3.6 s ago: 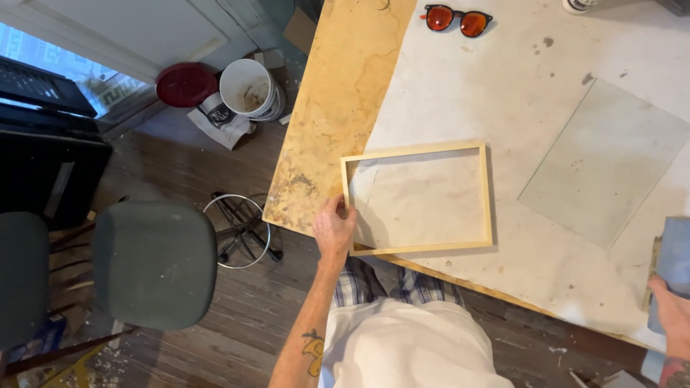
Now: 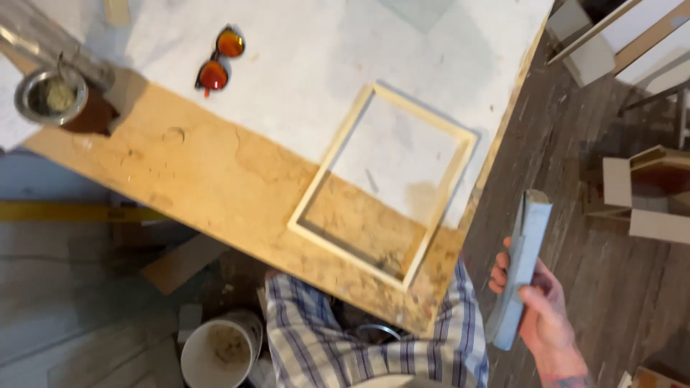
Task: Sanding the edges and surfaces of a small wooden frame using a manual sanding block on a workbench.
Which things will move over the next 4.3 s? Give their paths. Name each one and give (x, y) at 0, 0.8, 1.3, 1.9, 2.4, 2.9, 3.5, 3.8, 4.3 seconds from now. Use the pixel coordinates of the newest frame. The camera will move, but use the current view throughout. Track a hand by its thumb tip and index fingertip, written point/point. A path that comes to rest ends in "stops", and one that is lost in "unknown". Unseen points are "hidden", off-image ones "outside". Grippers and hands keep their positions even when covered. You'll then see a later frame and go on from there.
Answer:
blue sanding block: (520, 269) hidden hidden (489, 271) (458, 281) (452, 279) (448, 279) (445, 291) (449, 281)

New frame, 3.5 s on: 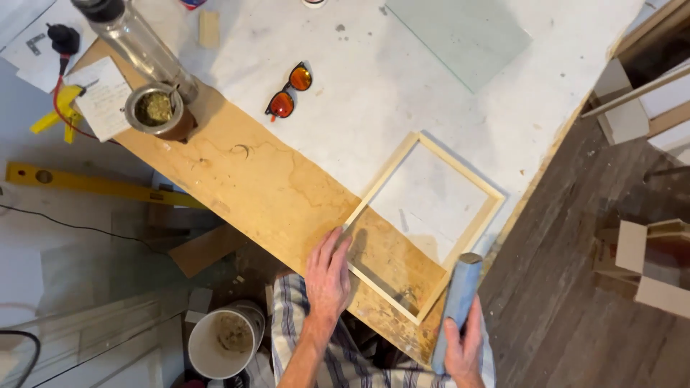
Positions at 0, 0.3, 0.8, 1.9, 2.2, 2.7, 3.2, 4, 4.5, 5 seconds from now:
light wooden rectangular frame: (418, 225) (418, 225) (418, 225) (418, 225) (418, 225) (418, 225) (418, 225) (392, 220) (382, 226) (383, 225)
blue sanding block: (457, 313) (452, 322) (460, 315) (452, 321) (458, 324) (458, 350) (459, 373) (483, 344) (471, 323) (447, 308)
left hand: (345, 254)/(348, 237) (346, 254)/(347, 234) (355, 260)/(349, 238) (360, 325)/(353, 302) (360, 329)/(355, 300) (434, 351)/(424, 321) (452, 376)/(438, 343) (403, 317)/(425, 315) (415, 323)/(425, 317) (409, 322)/(410, 320)
right hand: (452, 319)/(474, 294) (448, 319)/(470, 295) (452, 317)/(476, 289) (443, 330)/(459, 289) (456, 325)/(460, 289) (456, 358)/(464, 314) (474, 380)/(459, 334) (491, 364)/(499, 322) (470, 352)/(473, 321) (443, 334)/(439, 310)

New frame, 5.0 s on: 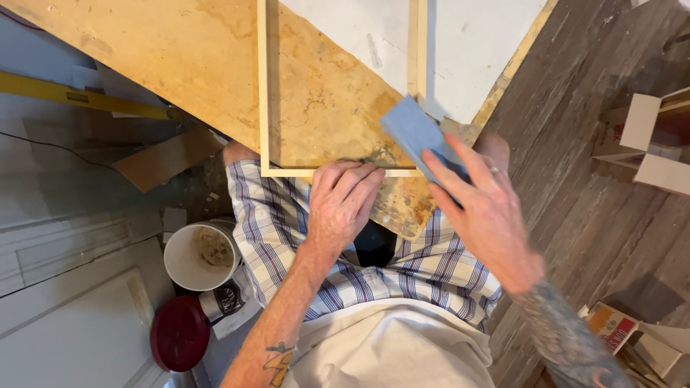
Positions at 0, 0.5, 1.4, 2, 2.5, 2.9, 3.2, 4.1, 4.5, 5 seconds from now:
blue sanding block: (431, 153) (432, 164) (435, 167) (437, 159) (428, 169) (421, 140) (414, 141) (409, 150) (420, 179) (410, 162)
left hand: (380, 176)/(380, 172) (379, 176)/(377, 176) (382, 180)/(378, 176) (383, 182)/(376, 175) (380, 180)/(375, 176) (382, 181)/(374, 176) (381, 183)/(373, 176) (374, 175)/(366, 182) stops
right hand: (425, 189)/(421, 156) (434, 194)/(430, 163) (431, 193)/(426, 165) (427, 185)/(422, 160) (431, 195)/(427, 167) (423, 182)/(419, 154) (419, 184)/(413, 156) (417, 189)/(413, 162) (430, 202)/(421, 178) (421, 198)/(415, 170)

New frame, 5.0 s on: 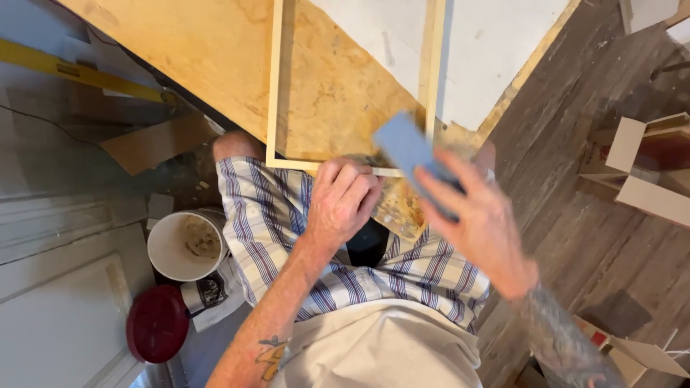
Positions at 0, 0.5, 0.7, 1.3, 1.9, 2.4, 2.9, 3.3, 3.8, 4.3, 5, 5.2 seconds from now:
light wooden rectangular frame: (354, 59) (357, 61) (354, 57) (355, 58) (386, 79) (442, 60) (406, 58) (403, 71) (410, 68) (387, 65) (359, 90) (355, 93)
blue sanding block: (420, 167) (457, 164) (445, 188) (451, 190) (569, 249) (565, 260) (531, 252) (522, 247) (541, 245) (564, 232) (462, 177) (457, 191)
left hand: (384, 177)/(374, 185) (380, 174)/(373, 186) (380, 175)/(372, 187) (367, 177)/(371, 189) (400, 219)/(430, 203) (433, 262)/(460, 250) (318, 157)/(329, 161) (333, 187)/(344, 179) (401, 190)/(399, 169) (374, 159)/(401, 144) (376, 180)/(378, 179) (375, 180)/(377, 179)
right hand: (429, 203)/(426, 176) (443, 200)/(443, 173) (448, 209)/(443, 186) (453, 210)/(449, 187) (560, 260)/(583, 230) (554, 272)/(575, 243) (525, 259)/(545, 231) (514, 257)/(532, 229) (535, 259)/(556, 228) (555, 246)/(580, 217) (452, 213)/(455, 182) (452, 218)/(454, 189)

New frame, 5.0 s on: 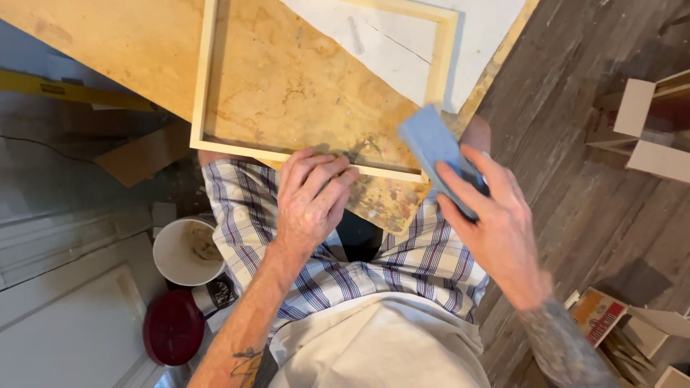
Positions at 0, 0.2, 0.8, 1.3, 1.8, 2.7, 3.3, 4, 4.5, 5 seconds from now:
blue sanding block: (443, 163) (438, 179) (448, 177) (427, 189) (421, 168) (431, 157) (432, 157) (407, 183) (430, 149) (428, 178)
right hand: (436, 201)/(436, 169) (436, 207)/(434, 177) (442, 203)/(438, 178) (432, 215)/(429, 189) (422, 204)/(420, 174) (427, 196)/(421, 171) (429, 197)/(423, 172) (413, 214)/(405, 189) (416, 189)/(418, 163) (421, 204)/(421, 180)

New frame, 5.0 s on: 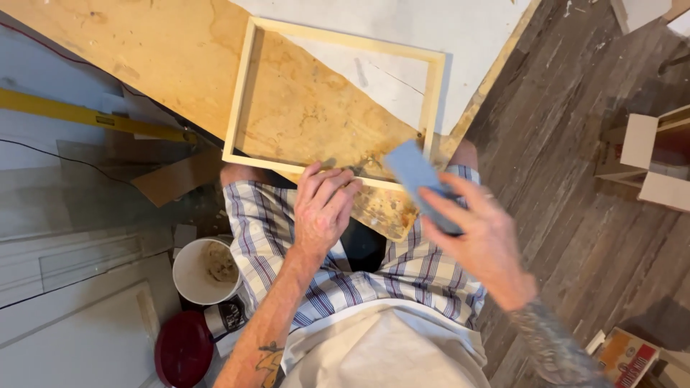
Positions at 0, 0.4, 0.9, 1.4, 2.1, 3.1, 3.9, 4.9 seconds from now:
blue sanding block: (427, 188) (439, 172) (428, 197) (418, 173) (413, 195) (432, 197) (412, 167) (421, 192)
right hand: (422, 211)/(421, 189) (428, 202)/(425, 180) (430, 220)/(426, 199) (418, 206)/(416, 185) (419, 219)/(414, 200) (430, 215)/(425, 196) (406, 199)/(408, 176) (420, 218)/(419, 195)

